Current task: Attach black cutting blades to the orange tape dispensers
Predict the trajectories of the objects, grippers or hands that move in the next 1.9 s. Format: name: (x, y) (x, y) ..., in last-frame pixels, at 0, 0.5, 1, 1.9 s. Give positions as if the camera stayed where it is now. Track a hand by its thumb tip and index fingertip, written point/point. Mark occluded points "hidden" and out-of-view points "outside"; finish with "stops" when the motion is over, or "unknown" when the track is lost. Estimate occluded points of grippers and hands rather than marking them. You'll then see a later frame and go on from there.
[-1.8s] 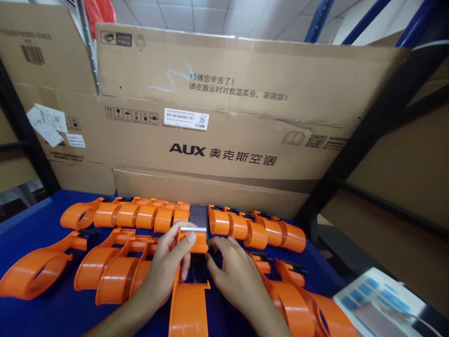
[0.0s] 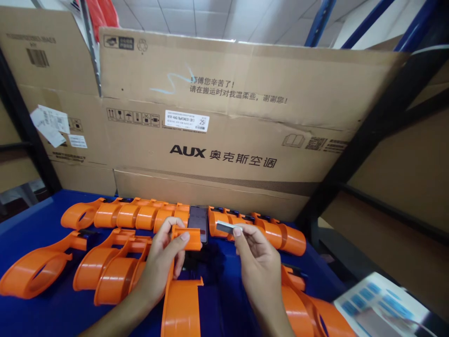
serrated metal blade: (227, 227) hidden hidden (187, 249)
left hand: (187, 228)/(186, 230) (191, 232)/(190, 232) (189, 229)/(186, 230) (179, 218)/(179, 220)
right hand: (232, 226)/(229, 229) (205, 247)/(199, 249) (200, 250)/(194, 257) (202, 259)/(193, 246)

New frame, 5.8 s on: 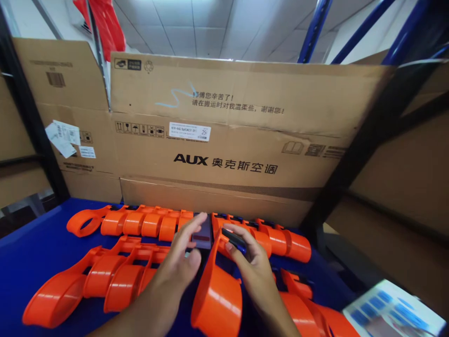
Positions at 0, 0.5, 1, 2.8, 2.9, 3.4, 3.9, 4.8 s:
orange tape dispenser: (216, 290) (211, 301) (207, 302) hidden (198, 307) (208, 302) (206, 308) (199, 307)
serrated metal blade: hidden (214, 239) (206, 234) hidden hidden (204, 235) (204, 244) (198, 241)
black blade cover: (235, 238) (214, 244) (206, 241) hidden (200, 238) (204, 241) (204, 250) (198, 246)
small blue plastic clip: hidden (224, 254) (216, 251) hidden (214, 243) (217, 251) (217, 257) (211, 253)
blue plastic side cover: hidden (214, 277) (210, 272) (232, 284) (231, 284) hidden hidden hidden
left hand: (204, 253)/(205, 221) (209, 244)/(209, 231) (205, 245)/(202, 230) unknown
right hand: (225, 239)/(225, 225) (219, 259)/(217, 229) (218, 263)/(217, 265) (249, 264)/(244, 267) (247, 268)/(243, 273) (220, 257)/(218, 236) (219, 262)/(212, 245) (216, 265)/(208, 239)

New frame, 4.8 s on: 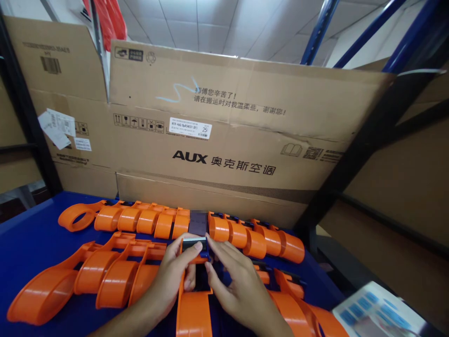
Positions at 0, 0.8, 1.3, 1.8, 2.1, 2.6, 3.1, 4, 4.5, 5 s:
black blade cover: (194, 244) (193, 244) (200, 246) (199, 246) (198, 246) (196, 246) (196, 245) (197, 245) (198, 250) (214, 242)
small blue plastic clip: (206, 251) (205, 250) (213, 257) (212, 257) (212, 258) (226, 252) (222, 257) hidden hidden hidden
left hand: (201, 242)/(201, 245) (201, 241)/(200, 245) (206, 248)/(204, 244) (206, 247)/(202, 247) (206, 238)/(202, 234) (201, 246)/(198, 246) (200, 244)/(195, 248) (201, 245)/(198, 246) (206, 250)/(205, 249) (201, 244)/(201, 247)
right hand: (212, 264)/(204, 238) (214, 261)/(202, 242) (214, 260)/(209, 239) (214, 261)/(207, 239) (214, 260)/(205, 236) (228, 249)/(217, 260) (225, 257)/(219, 254) (223, 244)/(220, 245) (211, 258)/(202, 244) (221, 249)/(217, 240)

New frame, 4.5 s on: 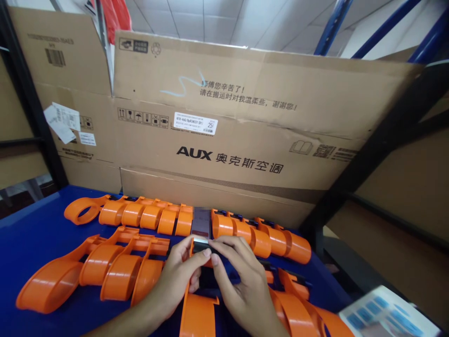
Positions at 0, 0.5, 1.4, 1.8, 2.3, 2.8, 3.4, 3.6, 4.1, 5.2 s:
orange tape dispenser: (197, 307) (197, 307) (197, 310) (199, 309) (204, 311) (201, 306) (195, 303) (193, 300) (191, 297) (197, 301)
serrated metal blade: (201, 241) (198, 236) (202, 242) (203, 242) (212, 248) (214, 243) (223, 240) (230, 237) hidden (192, 254)
black blade cover: (201, 247) (218, 240) hidden hidden hidden hidden hidden hidden hidden hidden
left hand: (210, 248)/(208, 246) (205, 242)/(205, 245) (207, 245)/(204, 247) (208, 247)/(205, 247) (215, 253)/(209, 251) (208, 247)/(205, 240) (196, 241)/(192, 233) (186, 236)/(186, 231) (184, 235)/(185, 231) (182, 230)/(182, 223)
right hand: (215, 256)/(206, 242) (226, 247)/(221, 238) (222, 263)/(215, 263) (223, 246)/(216, 244) (214, 246)/(213, 250) (219, 243)/(216, 247) (228, 241)/(224, 242) (237, 239)/(233, 239) (209, 253)/(201, 255) (210, 279)/(206, 250)

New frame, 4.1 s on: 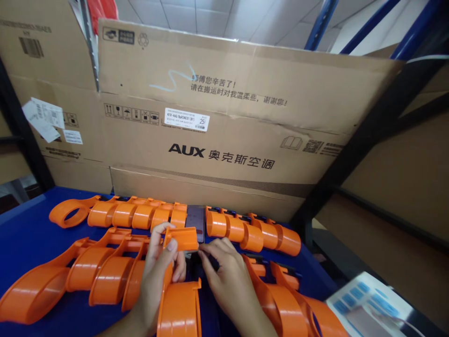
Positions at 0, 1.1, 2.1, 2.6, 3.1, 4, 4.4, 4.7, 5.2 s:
orange tape dispenser: (179, 299) (185, 299) (1, 238) (3, 296) (20, 280) stops
orange tape dispenser: (100, 213) (100, 213) (100, 213) (100, 213) (115, 209) (148, 201) (199, 239) (191, 242) (191, 240)
blue plastic side cover: hidden hidden hidden hidden hidden (165, 189) (216, 243) (208, 242) (208, 243)
left hand: (176, 234)/(178, 229) (175, 228)/(175, 221) (24, 241)/(53, 214) (8, 305)/(69, 249) unknown
right hand: (203, 250)/(195, 252) (202, 276)/(199, 247) (221, 236)/(218, 235) (221, 237)/(218, 237) (220, 239)/(215, 239) (218, 241)/(212, 234) (201, 259)/(191, 243) (198, 263)/(184, 255) (205, 258)/(187, 251)

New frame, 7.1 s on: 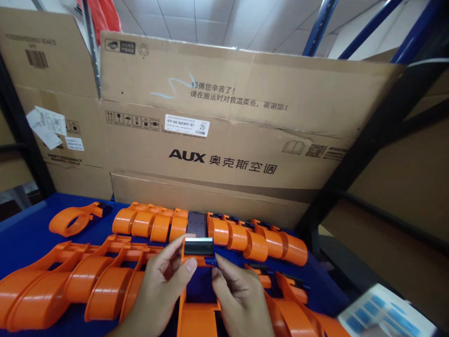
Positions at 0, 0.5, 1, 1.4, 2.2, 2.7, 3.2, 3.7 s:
orange tape dispenser: (197, 311) (193, 315) (190, 318) (186, 321) (190, 322) (192, 323) (190, 319) (191, 322)
blue plastic side cover: (201, 283) (202, 288) (206, 319) hidden hidden hidden hidden hidden
right hand: (211, 265)/(198, 266) (215, 257)/(211, 262) (217, 283)/(211, 286) (216, 266)/(211, 266) (212, 276)/(206, 243) (211, 275)/(204, 239) (214, 274)/(203, 241) (214, 276)/(203, 248)

